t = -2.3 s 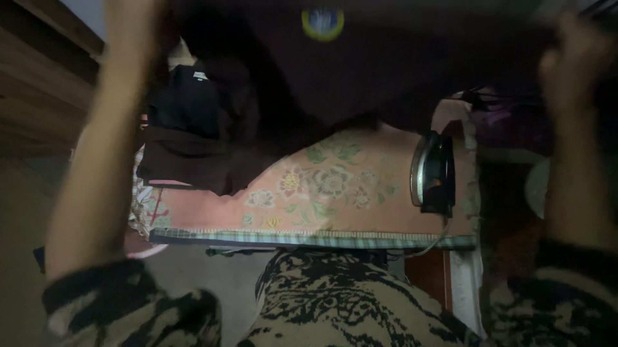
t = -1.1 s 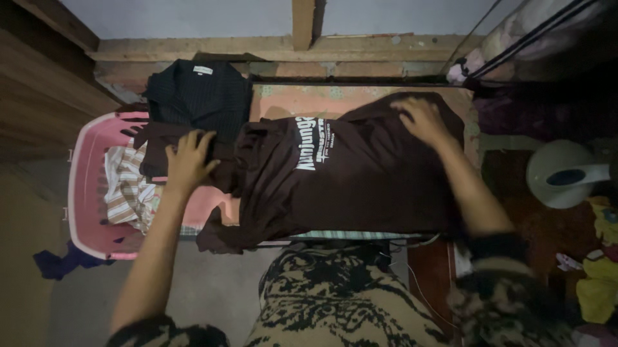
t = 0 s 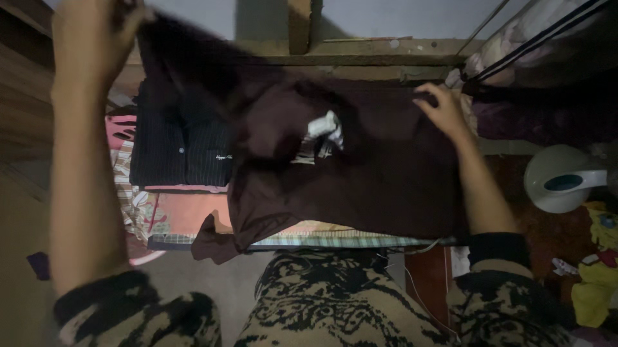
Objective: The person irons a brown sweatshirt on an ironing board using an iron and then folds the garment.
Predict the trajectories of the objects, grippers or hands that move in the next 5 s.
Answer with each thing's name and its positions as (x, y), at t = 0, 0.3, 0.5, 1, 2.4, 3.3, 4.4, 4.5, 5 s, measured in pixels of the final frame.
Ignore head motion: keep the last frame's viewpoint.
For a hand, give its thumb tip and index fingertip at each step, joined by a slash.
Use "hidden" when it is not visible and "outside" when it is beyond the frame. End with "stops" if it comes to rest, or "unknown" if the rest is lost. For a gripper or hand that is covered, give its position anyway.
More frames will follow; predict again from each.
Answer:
brown sweatshirt with white print: (338, 154) (335, 146) (340, 146) (347, 158) (346, 158) (351, 167) (348, 163) (350, 166) (353, 166)
left hand: (146, 19)/(134, 12) outside (241, 39)/(227, 5) (266, 201)/(255, 183) (240, 210)/(228, 210) (253, 193)/(239, 188) (247, 91)/(239, 78) (248, 93)/(236, 78) (263, 98)/(256, 77)
right hand: (417, 100)/(419, 90) (424, 76)/(433, 70) (413, 88)/(422, 69) (435, 184)/(463, 164) (437, 172)/(445, 169) (480, 158)/(481, 157) (448, 89)/(461, 87) (458, 84)/(477, 76) (449, 104)/(472, 79)

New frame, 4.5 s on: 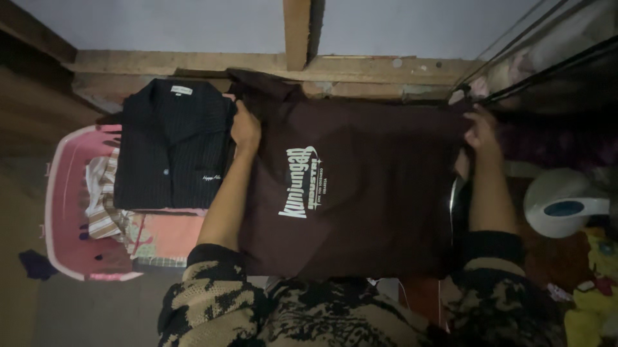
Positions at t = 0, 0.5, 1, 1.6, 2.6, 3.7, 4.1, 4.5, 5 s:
brown sweatshirt with white print: (348, 188) (351, 190) (344, 188) (344, 188) (344, 180) (343, 181) (339, 179) (343, 188) (343, 188)
black and silver iron: (461, 204) (461, 204) (461, 204) (461, 204) (358, 238) (272, 237) (282, 233) (276, 222) (322, 189)
left hand: (247, 114)/(236, 99) (261, 120)/(256, 100) (269, 194)/(260, 171) (255, 233)/(249, 213) (223, 210)/(220, 205) (218, 213)/(214, 212) (208, 214)/(206, 210) (226, 219)/(221, 210) (274, 221)/(274, 197)
right hand: (458, 112)/(477, 104) (449, 132)/(472, 109) (417, 214)/(426, 195) (421, 235)/(431, 217) (377, 245)/(377, 221) (277, 239)/(274, 218) (290, 237)/(290, 217) (284, 219)/(285, 198) (329, 183)/(337, 168)

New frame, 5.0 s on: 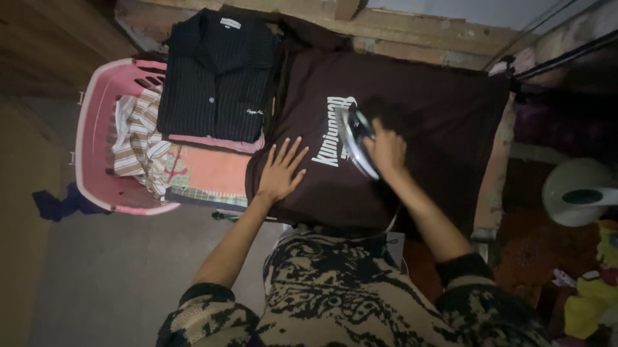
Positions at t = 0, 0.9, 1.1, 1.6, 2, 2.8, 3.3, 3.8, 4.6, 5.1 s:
black and silver iron: (358, 143) (423, 147) (435, 152) (435, 173) (342, 181) (484, 215) (443, 191) (406, 121) (489, 138) (494, 163)
left hand: (304, 171)/(306, 147) (344, 153)/(349, 131) (344, 153)/(349, 131) (330, 151)/(333, 129) (297, 156)/(302, 135) (296, 158)/(300, 137) (309, 153)/(309, 131) (346, 137)/(349, 115) (348, 136)/(352, 113) (330, 143)/(331, 119)
right hand: (364, 139)/(374, 123) (430, 144)/(448, 137) (443, 151)/(463, 144) (446, 174)/(457, 167) (347, 189)/(357, 171) (493, 216)/(511, 214) (450, 187)/(468, 176) (399, 119)/(411, 91) (494, 135)/(517, 110) (498, 161)/(523, 136)

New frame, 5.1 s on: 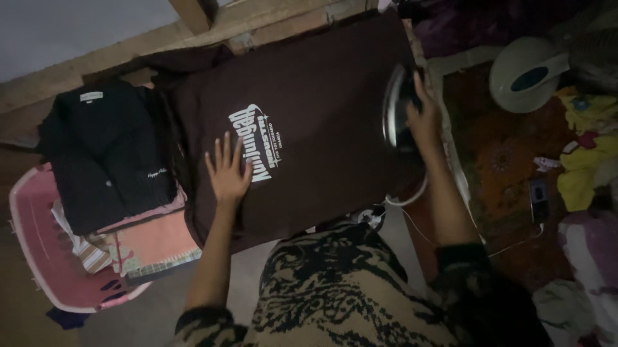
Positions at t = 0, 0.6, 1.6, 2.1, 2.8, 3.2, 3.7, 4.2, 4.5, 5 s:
black and silver iron: (402, 110) (353, 171) (411, 137) (307, 136) (283, 119) (319, 80) (362, 77) (272, 101) (292, 70) (389, 69)
left hand: (249, 159)/(239, 136) (227, 204)/(220, 184) (224, 205)/(220, 185) (223, 208)/(218, 188) (239, 180)/(227, 160) (238, 176)/(226, 155) stops
right hand: (410, 103)/(418, 71) (367, 180)/(351, 151) (417, 134)/(429, 100) (311, 131)/(309, 92) (281, 111)/(273, 75) (320, 68)/(321, 31) (366, 67)/(363, 30) (279, 97)/(251, 68) (293, 63)/(279, 25) (397, 57)/(406, 20)

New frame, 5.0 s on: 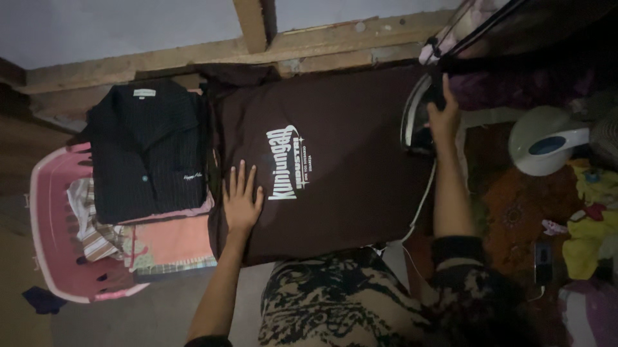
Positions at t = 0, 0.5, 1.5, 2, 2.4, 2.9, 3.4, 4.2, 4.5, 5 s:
black and silver iron: (421, 114) (408, 110) (309, 163) (440, 193) (443, 186) (433, 181) (436, 164) (415, 131) (422, 134) (422, 134)
left hand: (259, 188)/(253, 166) (258, 189)/(251, 167) (249, 188)/(243, 167) (250, 190)/(244, 171) (244, 221)/(241, 203) (232, 248)/(218, 246) (212, 243)/(215, 249) (214, 241)/(217, 248) (234, 256)/(235, 247) (226, 258)/(232, 263)
right hand: (430, 104)/(444, 73) (416, 102)/(424, 69) (312, 160)/(308, 129) (446, 192)/(460, 164) (450, 185)/(467, 155) (443, 180)/(445, 168) (445, 161)/(452, 146) (416, 149)/(425, 133) (428, 210)/(447, 200) (446, 215)/(465, 214)

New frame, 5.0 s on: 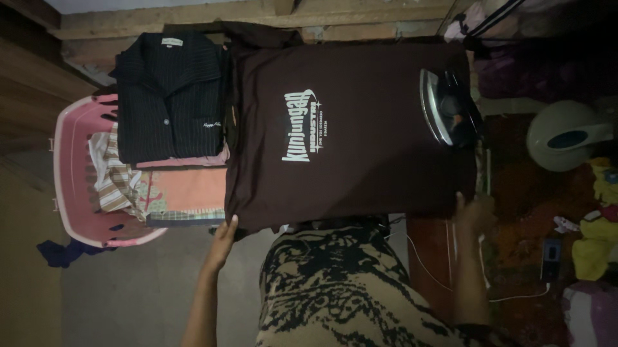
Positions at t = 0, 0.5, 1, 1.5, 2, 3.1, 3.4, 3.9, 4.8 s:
brown sweatshirt with white print: (348, 130) (344, 132) (345, 115) (345, 116) stops
black and silver iron: (448, 109) (448, 109) (448, 109) (444, 106) (369, 185) (365, 165) (409, 165) (408, 167) (402, 174)
left hand: (235, 219)/(241, 225) (224, 211)/(232, 217) (233, 157)/(237, 161) (256, 176)/(244, 176) (259, 169)/(254, 177) (242, 135)/(250, 135) (240, 136)/(246, 136) (241, 135)/(249, 135) (260, 191)/(248, 179)
right hand: (459, 195)/(479, 195) (481, 189)/(484, 188) (485, 152)/(496, 150) (450, 104)/(464, 87) (377, 182)/(375, 166) (378, 166)/(377, 151) (421, 161)/(422, 151) (422, 167)/(423, 158) (416, 173)/(417, 161)

